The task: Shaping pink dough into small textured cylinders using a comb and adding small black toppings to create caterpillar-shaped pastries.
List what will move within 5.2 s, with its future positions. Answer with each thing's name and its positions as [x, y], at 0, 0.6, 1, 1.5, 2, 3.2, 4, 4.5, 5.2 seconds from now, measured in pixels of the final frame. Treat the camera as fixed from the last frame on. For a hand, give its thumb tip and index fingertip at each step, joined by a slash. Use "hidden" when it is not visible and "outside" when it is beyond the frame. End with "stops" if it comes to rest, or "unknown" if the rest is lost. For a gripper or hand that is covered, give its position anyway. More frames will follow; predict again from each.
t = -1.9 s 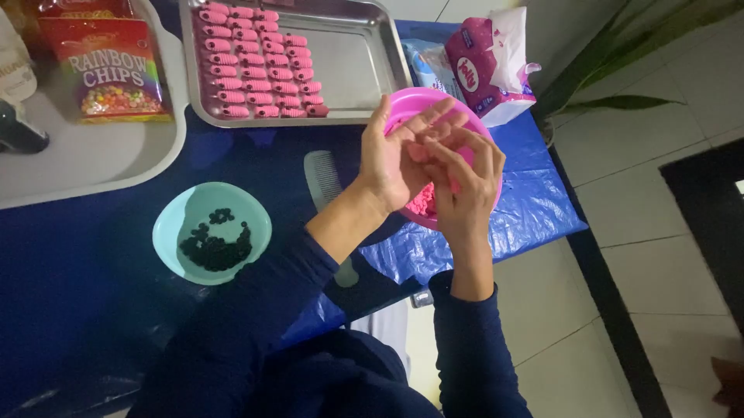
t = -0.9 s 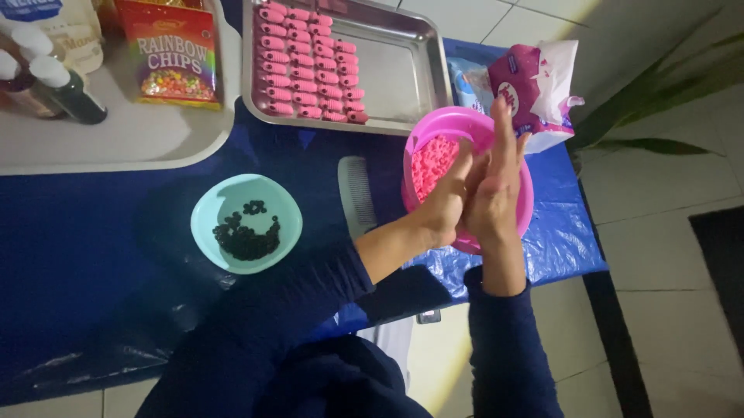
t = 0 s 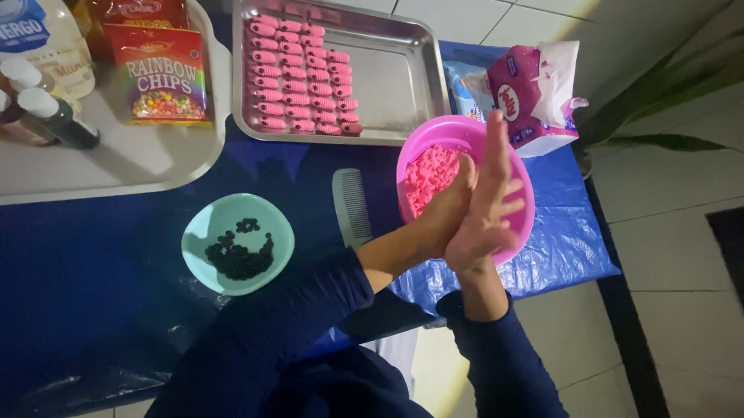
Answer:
left hand: [484, 158]/[514, 123] [447, 132]/[486, 128] [446, 133]/[500, 146] [448, 144]/[501, 153] [447, 141]/[493, 140] [437, 143]/[486, 150] [454, 151]/[511, 158] [453, 157]/[491, 162] [460, 172]/[500, 167]
right hand: [505, 215]/[511, 122] [512, 211]/[506, 117] [445, 262]/[446, 139] [567, 187]/[553, 92] [493, 204]/[487, 105] [592, 220]/[580, 124] [461, 213]/[466, 118] [581, 178]/[564, 114] [444, 237]/[435, 142]

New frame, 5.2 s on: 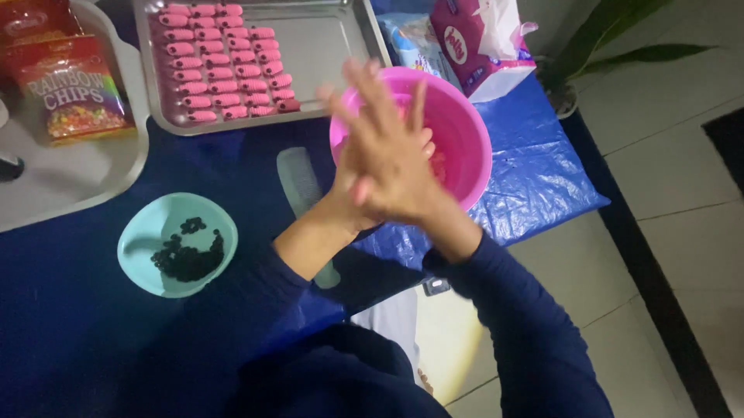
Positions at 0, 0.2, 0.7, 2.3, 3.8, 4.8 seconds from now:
pink dough caterpillar piece: [388, 137] [390, 136] [395, 134] hidden [432, 148] [429, 127]
pale plastic comb: [305, 200] [305, 200] [305, 200] [305, 200] [317, 177] [391, 157]
left hand: [376, 116]/[425, 104] [363, 107]/[425, 98] [390, 103]/[419, 89] [349, 142]/[399, 87] [323, 200]/[305, 167] [329, 115]/[374, 101]
right hand: [356, 188]/[333, 88] [364, 168]/[350, 61] [549, 126]/[521, 24] [405, 132]/[370, 38] [428, 146]/[429, 139] [425, 127]/[425, 114]

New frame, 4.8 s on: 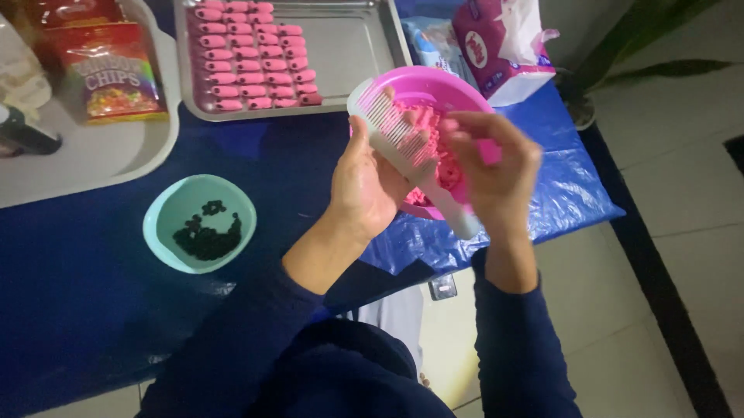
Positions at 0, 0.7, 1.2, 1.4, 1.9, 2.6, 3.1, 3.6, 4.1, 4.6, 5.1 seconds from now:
pink dough caterpillar piece: [448, 125] hidden hidden hidden hidden [407, 147] [399, 143] [399, 140] [431, 119] [431, 139] [407, 151]
pale plastic comb: [409, 153] [383, 159] [359, 135] [371, 144] [395, 162] [411, 170] [412, 171] [400, 165] [362, 173] [333, 178] [333, 178]
left hand: [352, 110]/[395, 100] [355, 131]/[391, 110] [348, 144]/[383, 113] [354, 150]/[376, 121] [370, 152]/[382, 123] [385, 159]/[391, 134] [374, 150]/[371, 125] [367, 149]/[362, 125] [339, 141]/[324, 103] [322, 144]/[294, 98] [388, 129]/[426, 139]
right hand: [444, 125]/[445, 113] [383, 98]/[380, 67] [354, 117]/[368, 62] [365, 110]/[379, 59] [381, 98]/[373, 61] [399, 84]/[397, 86] [420, 89]/[419, 89] [395, 154]/[400, 136] [432, 124]/[425, 111] [431, 138]/[427, 131] [402, 168]/[396, 166]

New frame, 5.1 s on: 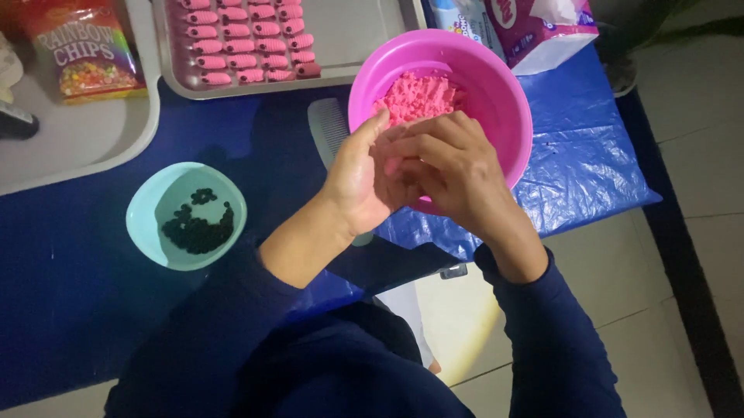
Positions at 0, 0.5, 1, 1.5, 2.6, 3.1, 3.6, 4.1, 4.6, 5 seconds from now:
pink dough caterpillar piece: [409, 134] [376, 151] [166, 163] [54, 193] [67, 206] [66, 210] [75, 211] [64, 212] [50, 213] [56, 209]
left hand: [386, 109]/[432, 120] [383, 108]/[411, 85] [175, 140]/[180, 76] [68, 180]/[57, 108] [57, 176]/[64, 118] [36, 174]/[61, 124] [35, 166]/[75, 122] [23, 165]/[78, 126] outside/[60, 122] outside/[61, 123]
right hand: [401, 156]/[394, 154] [419, 153]/[418, 144] [299, 179]/[292, 174] [201, 232]/[205, 218] [200, 220]/[210, 228] [73, 188]/[67, 194] [53, 199]/[50, 202] [62, 196]/[50, 205] [169, 215]/[175, 205] [193, 221]/[201, 218]

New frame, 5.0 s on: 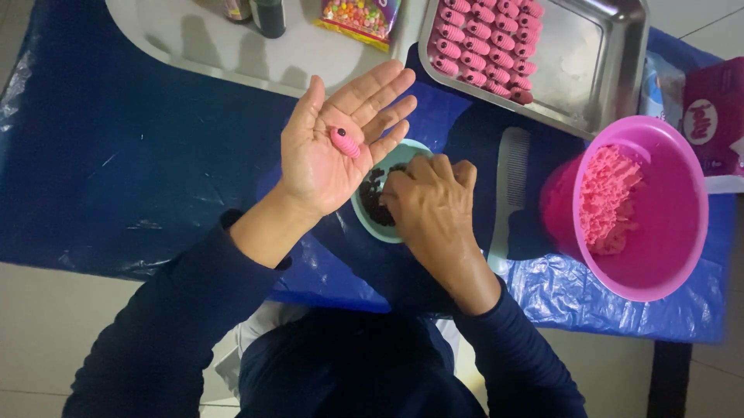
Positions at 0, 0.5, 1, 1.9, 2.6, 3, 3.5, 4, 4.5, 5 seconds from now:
pink dough caterpillar piece: [345, 142] [342, 139] [347, 145] [353, 153] [362, 168] [354, 155] [382, 152] [417, 147] [419, 150] [512, 141]
small black chip: [341, 131] [338, 129] [342, 134] [355, 146] [350, 144] [348, 143] [375, 143] [414, 136] [416, 137] hidden
small black chip: hidden hidden hidden [350, 161] [345, 156] [342, 154] [370, 154] hidden hidden hidden
left hand: [318, 78]/[395, 69] [325, 79]/[379, 63] [325, 81]/[392, 71] [336, 99]/[411, 92] [345, 115]/[401, 78] [329, 93]/[393, 70] [357, 107]/[415, 85] [422, 158]/[436, 112] [419, 153]/[434, 115] [416, 155]/[424, 95]
right hand: [389, 191]/[398, 192] [392, 194]/[395, 198] [395, 189]/[398, 198] [359, 156]/[361, 159] [358, 163]/[360, 159] [366, 167]/[373, 146] [391, 158]/[393, 152] [427, 158]/[429, 149] [424, 161]/[432, 148] [510, 144]/[517, 136]

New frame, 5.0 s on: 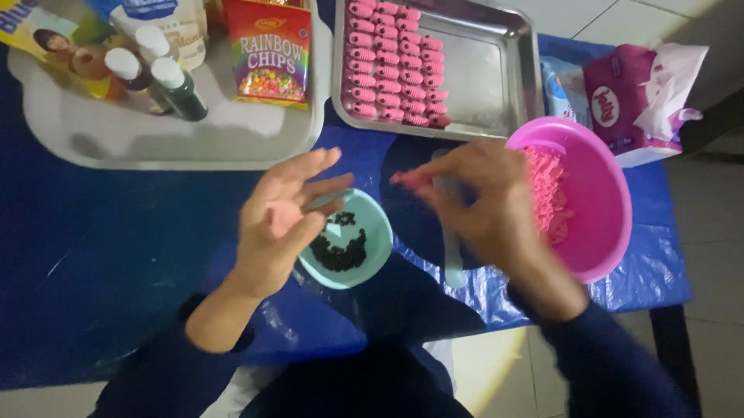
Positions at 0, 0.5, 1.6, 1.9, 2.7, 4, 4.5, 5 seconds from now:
pink dough caterpillar piece: [412, 179] [444, 26] [425, 33] stops
crumbly lump of pink dough: hidden hidden hidden hidden hidden hidden [600, 203] [575, 209]
left hand: [322, 214]/[321, 158] [297, 212]/[304, 194] [312, 204]/[320, 203] [316, 205]/[325, 203] [325, 221]/[328, 222] [617, 243]/[631, 245] [615, 175]/[607, 169] [575, 151]/[618, 171]
right hand: [410, 182]/[413, 174] [442, 23]/[454, 22] [434, 24]/[433, 28] [457, 4]/[440, 15] unknown

